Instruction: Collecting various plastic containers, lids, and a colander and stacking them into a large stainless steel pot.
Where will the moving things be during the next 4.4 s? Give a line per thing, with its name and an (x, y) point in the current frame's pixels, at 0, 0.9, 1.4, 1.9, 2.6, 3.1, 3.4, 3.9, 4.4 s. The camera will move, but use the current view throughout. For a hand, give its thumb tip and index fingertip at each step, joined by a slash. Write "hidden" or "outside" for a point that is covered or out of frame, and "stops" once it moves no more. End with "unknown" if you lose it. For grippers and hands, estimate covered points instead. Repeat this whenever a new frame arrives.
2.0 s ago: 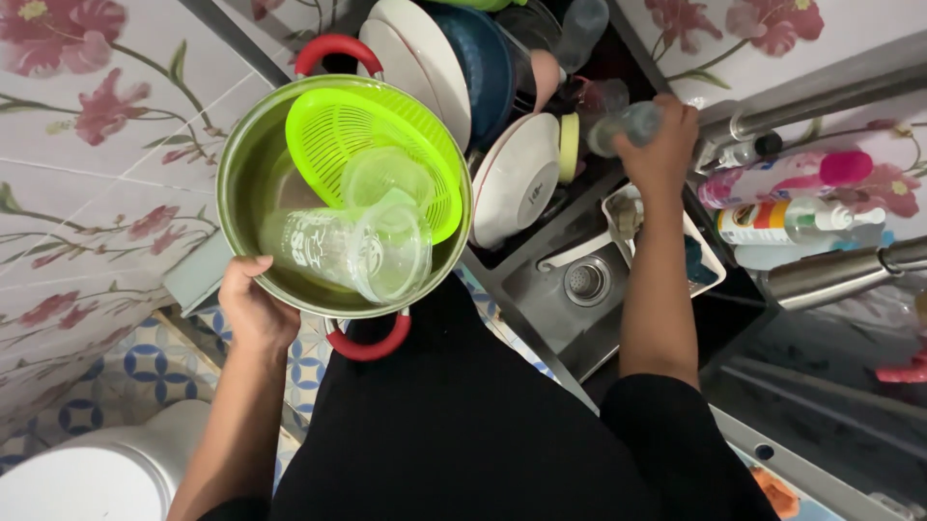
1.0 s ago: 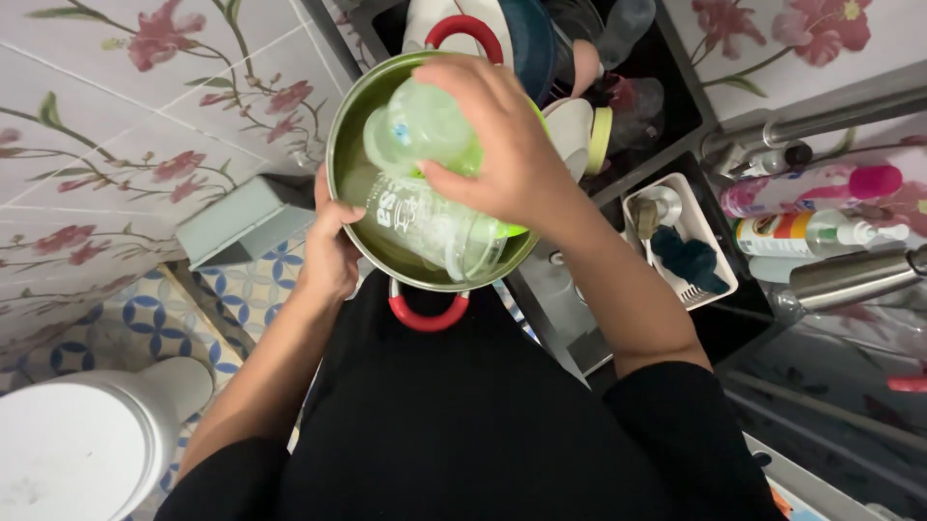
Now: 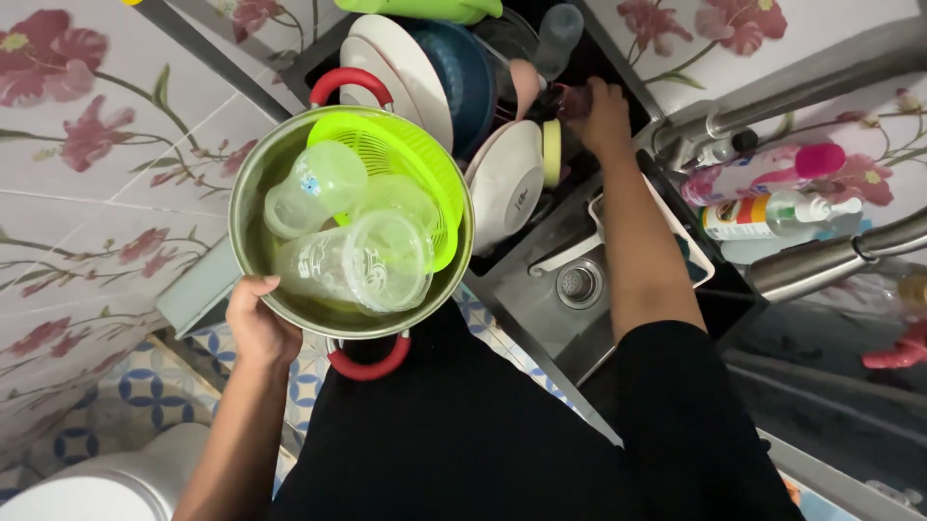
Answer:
steel pot with red handles: (350, 221) (347, 217) (349, 217) (366, 224) (373, 232) (354, 212) stops
lime green plastic colander: (388, 185) (382, 178) (383, 183) (399, 190) (412, 193) (392, 181) stops
clear baby bottle with blue print: (314, 188) (311, 183) (315, 187) (325, 193) (363, 180) (345, 170) (348, 165) stops
pale yellow plastic lid: (552, 152) (555, 152) (554, 164) (485, 177) (317, 208) (301, 198) stops
stack of clear printed plastic cups: (356, 262) (352, 254) (357, 258) (370, 265) (372, 254) (373, 247) stops
left hand: (266, 282)/(283, 247) (262, 279)/(278, 244) (266, 279)/(284, 248) (285, 280)/(268, 230) (292, 286)/(308, 249) (272, 275)/(287, 237) stops
right hand: (571, 122)/(591, 78) (547, 162)/(568, 128) (560, 159)/(564, 140) (501, 175)/(492, 156) (313, 284)/(280, 255) (606, 139)/(619, 131) (603, 136)/(618, 138) (587, 148)/(605, 154) (582, 163)/(594, 163)

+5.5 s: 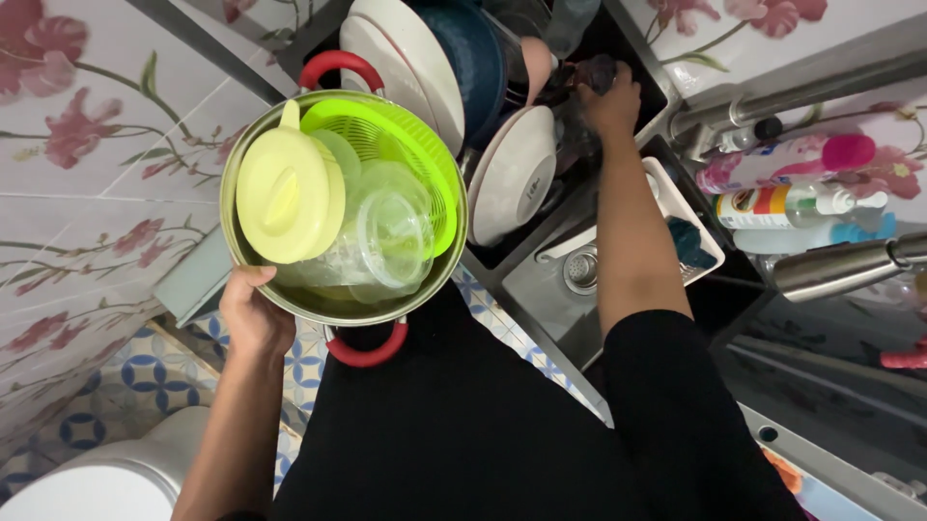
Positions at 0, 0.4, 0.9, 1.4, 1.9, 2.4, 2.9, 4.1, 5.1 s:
clear plastic lid: hidden hidden (578, 118) (578, 130) (550, 1) (505, 15) (507, 12) (509, 1) hidden
right hand: (582, 87)/(621, 63) (586, 90)/(621, 83) (584, 134)/(581, 137) (594, 121)/(594, 122) (553, 7)/(551, 1) (512, 7)/outside (515, 24)/outside (597, 101)/(623, 84) (606, 60)/(627, 46)

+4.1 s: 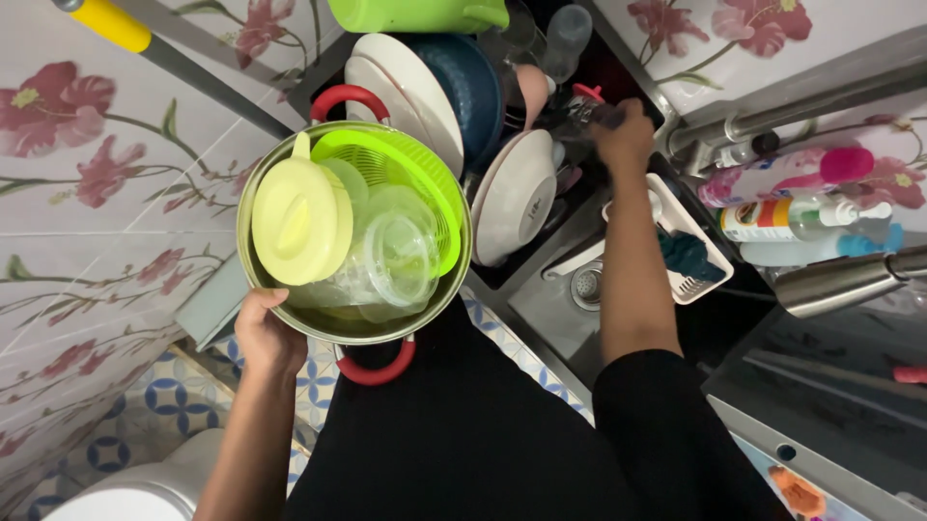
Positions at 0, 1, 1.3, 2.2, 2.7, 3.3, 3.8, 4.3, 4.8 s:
steel pot with red handles: (353, 232) (356, 235) (356, 235) (357, 237) (362, 243) (354, 243) (368, 241) (355, 257) (352, 259)
lime green plastic colander: (385, 203) (389, 203) (389, 203) (391, 204) (397, 212) (390, 209) (403, 212) (391, 227) (381, 228)
clear baby bottle with blue print: (343, 188) (348, 190) (347, 191) (349, 193) (354, 200) (345, 198) (361, 193) (350, 208) hidden
pale yellow plastic lid: (301, 220) (306, 221) (305, 220) (307, 224) (313, 230) (305, 229) (318, 225) (304, 244) (303, 246)
small clear plastic cup: hidden hidden hidden hidden hidden (636, 133) (544, 199) (460, 253) (377, 227)
tall clear cup with white ES TEH logo: (591, 122) (600, 100) (596, 104) (598, 110) (581, 112) stops
stack of clear printed plastic cups: (371, 263) (373, 268) (374, 267) (374, 268) (379, 276) (374, 276) (389, 276) (379, 295) (375, 296)
round translucent plastic container: (397, 213) (399, 217) (399, 217) (399, 219) (403, 227) (394, 225) (406, 223) (395, 238) hidden
left hand: (277, 296)/(287, 255) (281, 299)/(283, 251) (283, 300)/(282, 245) (282, 302)/(282, 248) (289, 308)/(283, 253) (282, 310)/(274, 253) (292, 307)/(274, 246) (281, 331)/(275, 268) (277, 330)/(267, 263)
right hand: (596, 127)/(621, 110) (603, 89)/(623, 75) (603, 111)/(621, 86) (614, 129)/(606, 94) (590, 146)/(616, 123) (613, 150)/(650, 124) (527, 242)/(561, 145) (454, 299)/(483, 240) (399, 248)/(396, 244)

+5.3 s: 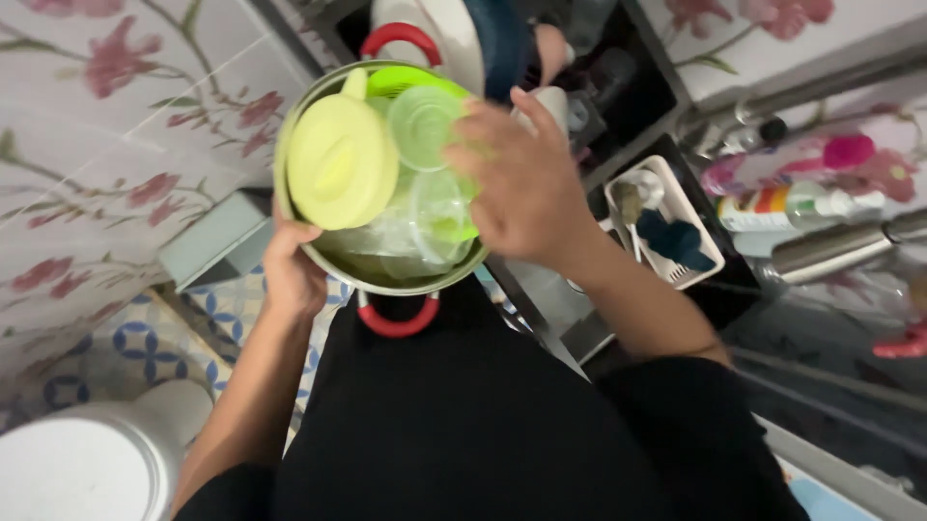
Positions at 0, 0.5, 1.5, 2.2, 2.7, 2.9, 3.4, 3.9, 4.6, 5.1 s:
steel pot with red handles: (388, 178) (394, 176) (398, 149) (404, 172) (416, 190) (412, 183) (392, 141) (398, 149) (400, 156) (414, 180)
lime green plastic colander: (427, 148) (434, 148) (434, 124) (442, 148) (455, 168) (450, 161) (430, 110) (433, 114) (430, 110) (442, 142)
pale yellow plastic lid: (342, 159) (344, 158) (344, 129) (350, 148) (367, 163) (362, 156) (345, 125) (346, 123) (352, 120) (369, 144)
small clear plastic cup: (427, 127) (424, 131) (424, 84) (437, 107) (456, 136) (452, 124) (426, 76) (434, 80) (417, 182) (406, 248)
tall clear cup with white ES TEH logo: (605, 80) (611, 78) (641, 133) (514, 171) (518, 200) (531, 184) (447, 329) (448, 309) (520, 312) (504, 197)
stack of clear printed plastic cups: (408, 220) (414, 219) (418, 184) (422, 210) (428, 229) (425, 222) (416, 175) (408, 195) (468, 188) (665, 88)
round translucent plastic container: hidden hidden hidden hidden hidden hidden hidden hidden (440, 138) (446, 176)
left hand: (310, 235)/(301, 163) (316, 221)/(305, 171) (317, 191)/(304, 155) (322, 211)/(307, 164) (329, 232)/(326, 169) (329, 217)/(315, 170) (329, 191)/(296, 157) (334, 197)/(301, 162) (327, 202)/(303, 162) (332, 231)/(324, 182)
right hand: (482, 184)/(448, 153) (601, 77)/(634, 80) (625, 239)/(668, 127) (506, 285)/(578, 147) (539, 209)/(558, 141) (602, 177)/(602, 168) (455, 237)/(448, 251) (454, 213)/(455, 239) (555, 202)/(553, 233) (617, 208)/(607, 211)

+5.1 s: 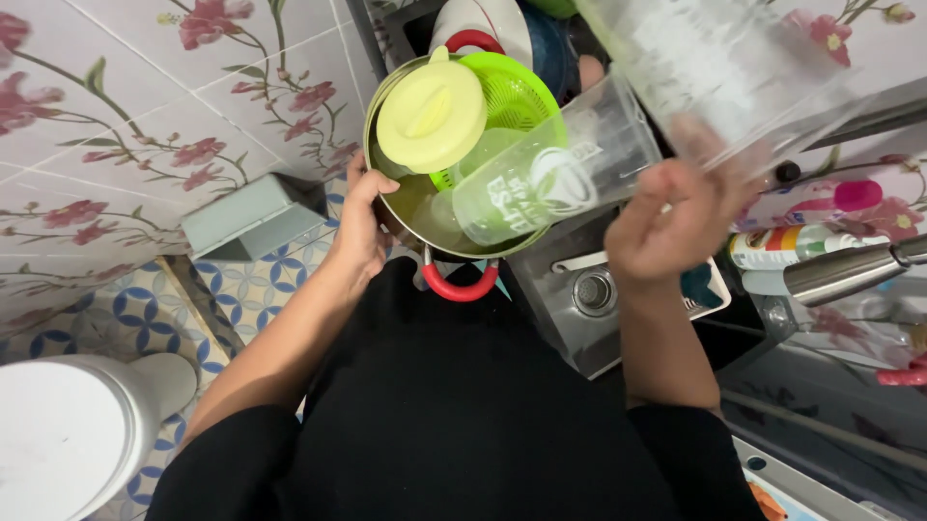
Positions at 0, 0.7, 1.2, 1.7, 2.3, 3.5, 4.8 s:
steel pot with red handles: (463, 155) (464, 172) (476, 184) (473, 174) (452, 154) (443, 163) (455, 187)
lime green plastic colander: (495, 124) (498, 150) (513, 170) (510, 161) (490, 130) (482, 151) (492, 169)
clear baby bottle with blue print: hidden hidden hidden hidden hidden (451, 113) (400, 154)
pale yellow plastic lid: (430, 114) (431, 129) (448, 140) (451, 133) (431, 114) (423, 126) (441, 52)
small clear plastic cup: (443, 217) (438, 225) (445, 230) (433, 211) (414, 184) hidden (405, 201)
tall clear cup with white ES TEH logo: (550, 171) (513, 195) (532, 243) (503, 244) (504, 209) (450, 214) (475, 253)
stack of clear printed plastic cups: (717, 72) (601, 85) (732, 114) (664, 263) (524, 212) (455, 215) (489, 256)
round translucent plastic container: (492, 156) (501, 179) (507, 194) (504, 184) (489, 160) (480, 174) (480, 183)
left hand: (385, 181)/(377, 147) (388, 192)/(374, 154) (387, 199)/(392, 159) (388, 192)/(398, 153) (378, 180)/(366, 147) (358, 197)/(370, 160) (374, 209)/(372, 148)
right hand: (660, 176)/(649, 181) (595, 182)/(600, 150) (750, 198)/(777, 199) (690, 330)/(684, 330) (535, 259)/(576, 214) (444, 271)/(415, 263) (490, 85)/(493, 21)

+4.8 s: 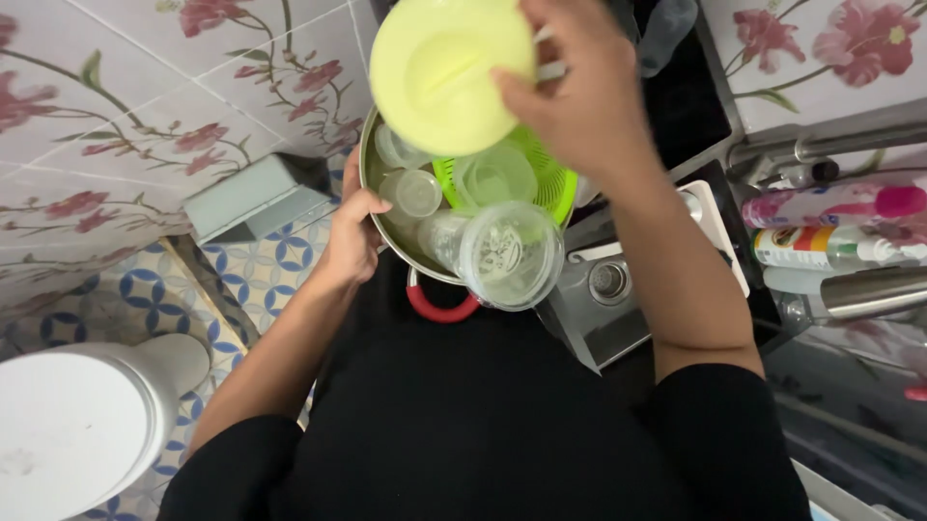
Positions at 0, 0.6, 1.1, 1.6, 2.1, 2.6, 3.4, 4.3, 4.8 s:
steel pot with red handles: (466, 181) (478, 181) (470, 177) (436, 154) (455, 161) (463, 154) (501, 176) (506, 199) (488, 188)
lime green plastic colander: (507, 162) (520, 178) (510, 161) (482, 132) (500, 142) (503, 134) (541, 149) (547, 187) (526, 165)
clear baby bottle with blue print: (408, 145) (431, 140) (441, 135) (410, 113) (432, 120) (435, 112) (478, 117) (470, 143) (456, 142)
pale yellow plastic lid: (452, 69) (522, 79) (613, 31) (749, 123) (686, 146) (649, 122) stops
small clear plastic cup: (413, 195) (419, 200) (413, 199) (390, 184) (407, 187) (413, 180) (432, 193) (468, 214) (522, 190)
tall clear cup with white ES TEH logo: (487, 252) (492, 269) (484, 263) (461, 241) (475, 246) (487, 238) (526, 257) (522, 279) (507, 268)
stack of clear printed plastic cups: (501, 255) (507, 275) (498, 268) (469, 243) (484, 249) (498, 240) (538, 260) (537, 283) (524, 271)
round translucent plastic container: (494, 177) (503, 191) (496, 186) (474, 160) (491, 168) (493, 160) hidden (536, 217) (513, 195)
left hand: (380, 206)/(378, 136) (382, 215)/(390, 143) (377, 209)/(381, 147) (347, 196)/(351, 137) (368, 198)/(375, 135) (382, 183)/(372, 133) (419, 197)/(408, 141) (411, 217)/(416, 163) (392, 219)/(395, 159)
right hand: (508, 78)/(514, 6) (575, 96)/(575, 12) (659, 87)/(711, 7) (663, 160)/(654, 124) (660, 152)/(654, 127) (685, 80)/(681, 87) (462, 207)/(428, 164) (494, 227)/(461, 202) (571, 210)/(541, 201)

